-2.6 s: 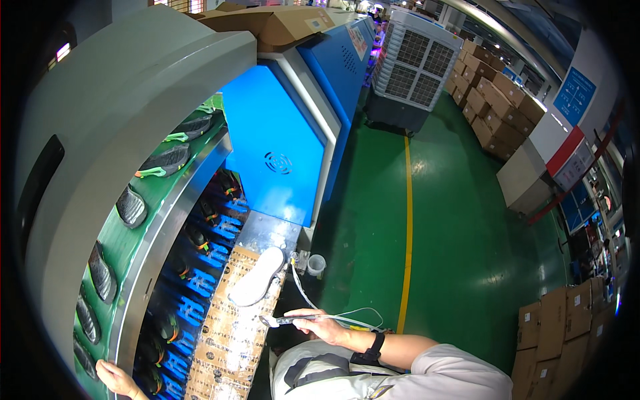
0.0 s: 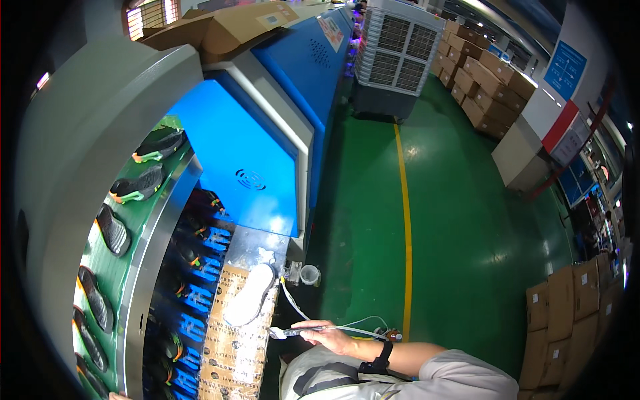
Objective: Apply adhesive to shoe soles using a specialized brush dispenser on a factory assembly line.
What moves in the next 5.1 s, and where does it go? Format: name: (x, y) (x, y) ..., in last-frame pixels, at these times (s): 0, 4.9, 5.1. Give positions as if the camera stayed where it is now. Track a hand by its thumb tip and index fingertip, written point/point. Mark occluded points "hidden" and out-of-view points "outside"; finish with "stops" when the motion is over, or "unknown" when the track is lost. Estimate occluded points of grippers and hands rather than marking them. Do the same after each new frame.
glue brush dispenser with tube: (296, 332) (251, 343) (246, 344)
right hand: (302, 334)/(291, 327) (256, 349)/(245, 340) (253, 350)/(241, 341)

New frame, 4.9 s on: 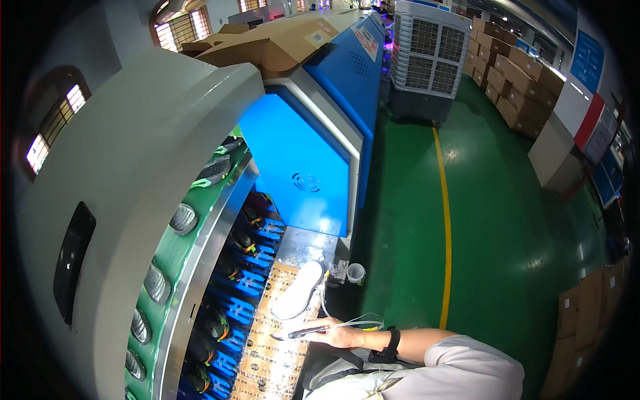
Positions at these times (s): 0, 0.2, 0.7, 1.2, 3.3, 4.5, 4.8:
glue brush dispenser with tube: (303, 332) (299, 333) (299, 338) (301, 348) outside (291, 393) (299, 368)
black shoe sole with orange heel: hidden hidden outside outside outside outside (283, 384)
left hand: outside outside outside outside outside outside/(250, 391) (256, 394)/(274, 371)
right hand: (308, 338)/(298, 329) (305, 339)/(294, 330) (302, 345)/(291, 336) (304, 354)/(292, 346) outside (297, 394)/(285, 387) (303, 376)/(288, 364)

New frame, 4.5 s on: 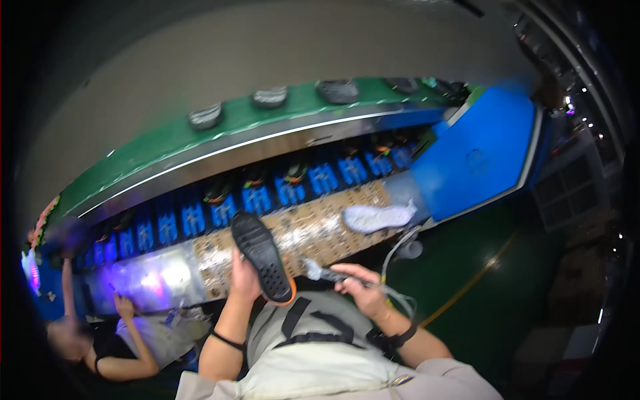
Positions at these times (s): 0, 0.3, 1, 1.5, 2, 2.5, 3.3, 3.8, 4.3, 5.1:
glue brush dispenser with tube: (335, 276) (374, 261) (396, 259) (394, 257) (400, 256) (399, 256) (398, 258) (387, 251) hidden hidden
black shoe sole with orange heel: (263, 258) (311, 262) (362, 275) (369, 265) (369, 256) (373, 236) (371, 266) (369, 265) (365, 260) (361, 253)
left hand: (233, 246)/(268, 240) (279, 248)/(320, 244) (333, 260)/(359, 255) (264, 178)/(239, 164) (242, 182)/(223, 167) (264, 171)/(246, 156) (218, 93)/(197, 92) (178, 184)/(190, 151) (247, 184)/(250, 181) (271, 173)/(273, 151)
right hand: (344, 282)/(333, 267) (370, 271)/(367, 249) (384, 275)/(394, 256) (387, 275)/(394, 249) (389, 271)/(398, 244) (394, 247)/(398, 223) (390, 274)/(398, 248) (380, 272)/(388, 246) (365, 239)/(363, 220) (375, 258)/(373, 242)

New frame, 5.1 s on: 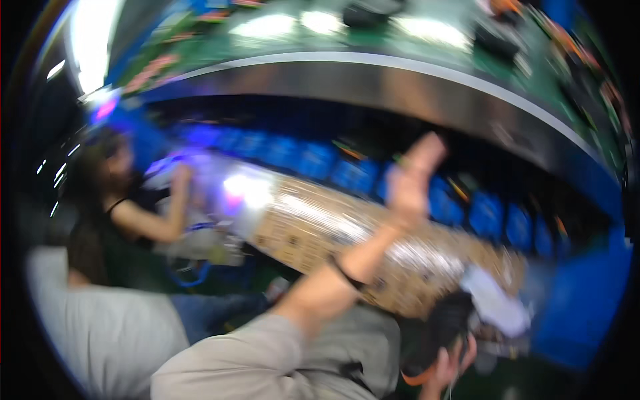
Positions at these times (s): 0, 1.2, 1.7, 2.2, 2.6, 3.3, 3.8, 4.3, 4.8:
glue brush dispenser with tube: hidden hidden hidden (445, 299) (456, 264) (378, 244) (336, 244) (349, 225) (302, 286)
black shoe sole with orange heel: (438, 336) hidden (454, 337) (388, 289) (341, 221) (302, 237) (327, 246) (323, 257) (285, 247)
left hand: (417, 165)/(436, 140) (429, 268)/(436, 272) (380, 341)/(419, 351) (387, 280)/(424, 283) (336, 214)/(371, 233) (265, 209)/(315, 204) (287, 209)/(337, 203) (273, 215)/(338, 215) (238, 203)/(298, 201)
right hand: (444, 353)/(460, 337) (460, 317)/(467, 291) (475, 319)/(486, 289) (410, 323)/(456, 280) (452, 284)/(467, 256) (362, 248)/(368, 224) (326, 248)/(332, 224) (326, 230)/(332, 188) (290, 319)/(285, 269)

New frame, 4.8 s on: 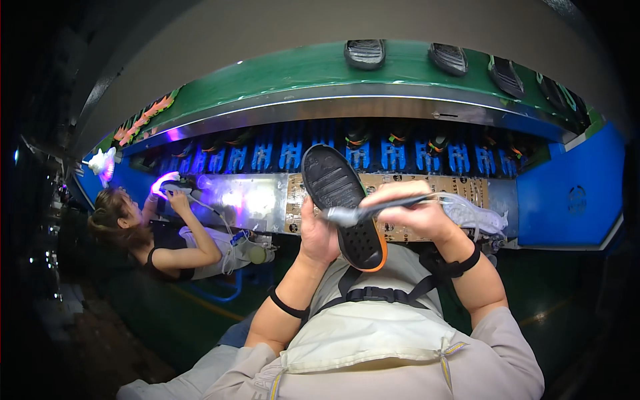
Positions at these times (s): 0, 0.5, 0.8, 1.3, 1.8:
glue brush dispenser with tube: (378, 208) (396, 248) (407, 214) (360, 209) (344, 240)
black shoe sole with orange heel: (343, 207) (355, 208) (347, 196) (314, 193) (277, 177)
left hand: (304, 194)/(342, 180) (337, 198)/(358, 194) (325, 194)/(356, 190) (277, 183)/(332, 164) (241, 174)/(304, 156)
right hand: (379, 223)/(366, 206) (402, 261)/(385, 243) (405, 229)/(397, 213) (356, 219)/(350, 199) (342, 261)/(330, 242)

